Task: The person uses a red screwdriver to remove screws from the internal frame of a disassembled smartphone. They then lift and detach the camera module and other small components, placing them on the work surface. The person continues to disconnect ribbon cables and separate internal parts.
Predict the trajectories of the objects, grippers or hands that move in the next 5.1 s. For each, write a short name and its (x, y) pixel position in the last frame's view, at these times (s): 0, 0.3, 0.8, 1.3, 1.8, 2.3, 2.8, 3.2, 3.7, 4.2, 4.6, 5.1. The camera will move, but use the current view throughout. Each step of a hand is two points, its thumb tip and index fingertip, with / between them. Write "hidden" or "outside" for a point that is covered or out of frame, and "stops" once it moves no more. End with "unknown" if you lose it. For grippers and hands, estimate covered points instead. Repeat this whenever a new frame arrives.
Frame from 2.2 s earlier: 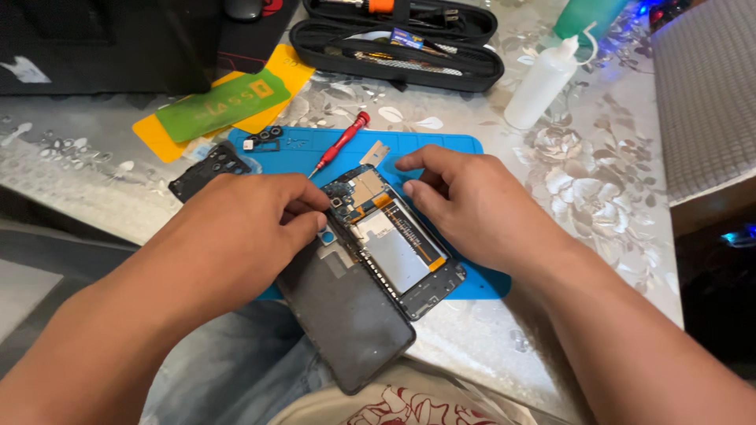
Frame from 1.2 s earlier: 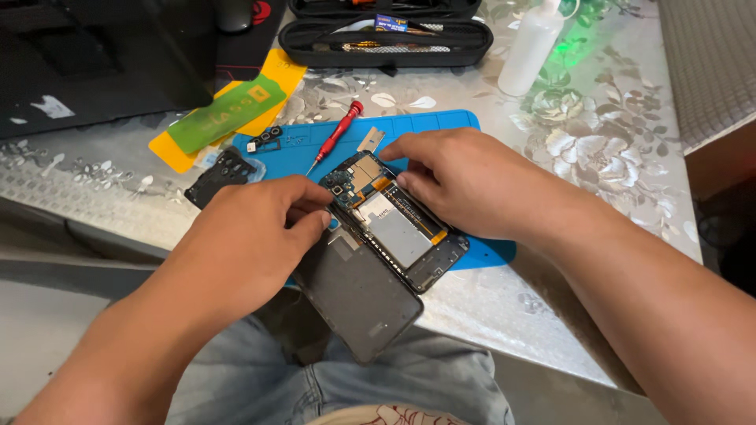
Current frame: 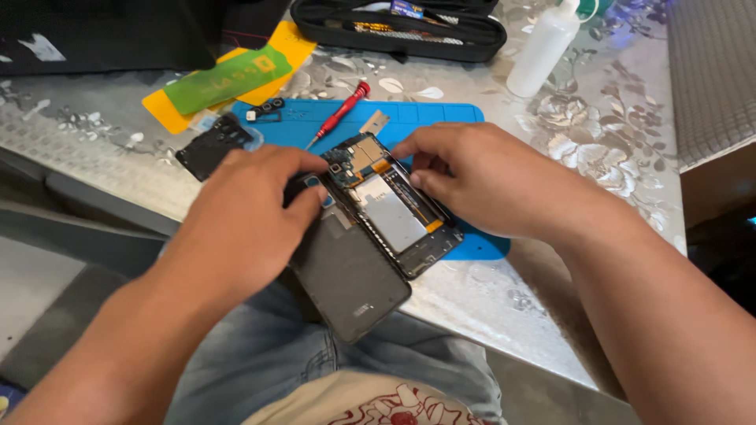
opened smartphone body: (387, 205) (393, 206) (397, 215) (401, 209) (397, 207) (408, 207) (402, 205) (406, 208) (408, 203) (402, 202) stops
black phone back cover: (345, 263) (353, 265) (355, 275) (354, 271) (351, 270) (360, 259) (354, 256) (351, 254) (343, 243) (339, 242) stops
metal razor blade: (374, 123) (374, 123) (374, 123) (374, 123) (374, 123) (374, 123) (374, 120) (389, 117) (390, 111) stops
left hand: (317, 195)/(316, 169) (323, 201)/(324, 171) (326, 209)/(327, 177) (320, 185)/(322, 166) (317, 195)/(322, 168) (297, 186)/(315, 164) (296, 189)/(325, 159) (301, 180)/(333, 152) (308, 169)/(337, 141) (312, 164)/(330, 141) (314, 164)/(328, 147) (318, 166)/(330, 151)
right hand: (417, 176)/(398, 153) (419, 177)/(401, 154) (420, 185)/(407, 162) (419, 180)/(410, 163) (422, 192)/(412, 166) (428, 206)/(425, 172) (394, 129)/(371, 110) (401, 122)/(411, 111) (430, 132)/(430, 120) (432, 166)/(427, 161) (422, 174)/(419, 166) (392, 176)/(394, 170)

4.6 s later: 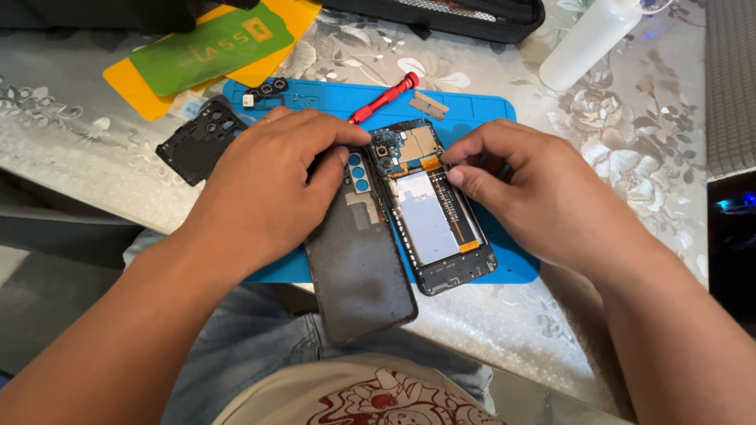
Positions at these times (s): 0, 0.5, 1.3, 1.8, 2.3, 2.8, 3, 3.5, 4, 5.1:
left hand: (340, 158)/(355, 140) (345, 161)/(358, 144) (349, 164)/(357, 142) (361, 174)/(364, 152) (365, 188)/(365, 174) (367, 187)/(366, 168) (367, 191)/(367, 175) (358, 188)/(357, 176) (360, 183)/(362, 163) (360, 182)/(369, 157)
right hand: (456, 178)/(451, 167) (426, 178)/(426, 170) (415, 172)/(412, 170) (418, 174)/(412, 172) (418, 174)/(413, 171) (420, 173)/(414, 170) (419, 173)/(414, 170) (420, 172)/(415, 169) (418, 172)/(415, 170) (412, 169)/(417, 165)

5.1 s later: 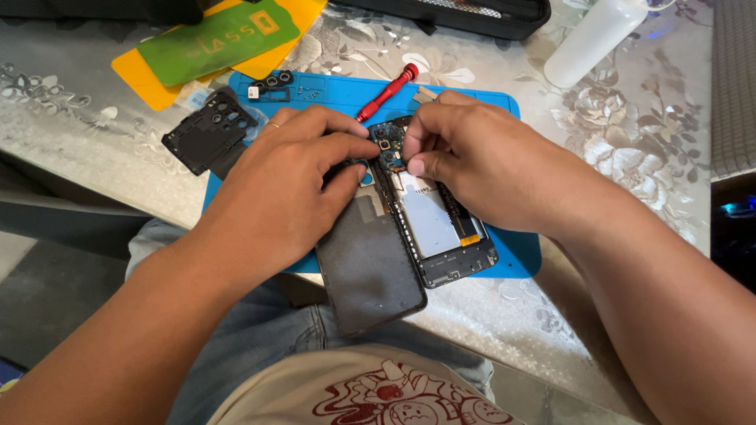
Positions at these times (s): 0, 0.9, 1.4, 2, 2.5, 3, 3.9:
right hand: (413, 164)/(418, 159) (416, 170)/(417, 160) (415, 171)/(418, 165) (417, 169)/(413, 164) (430, 151)/(424, 142) (446, 191)/(426, 178) (439, 204)/(402, 189)

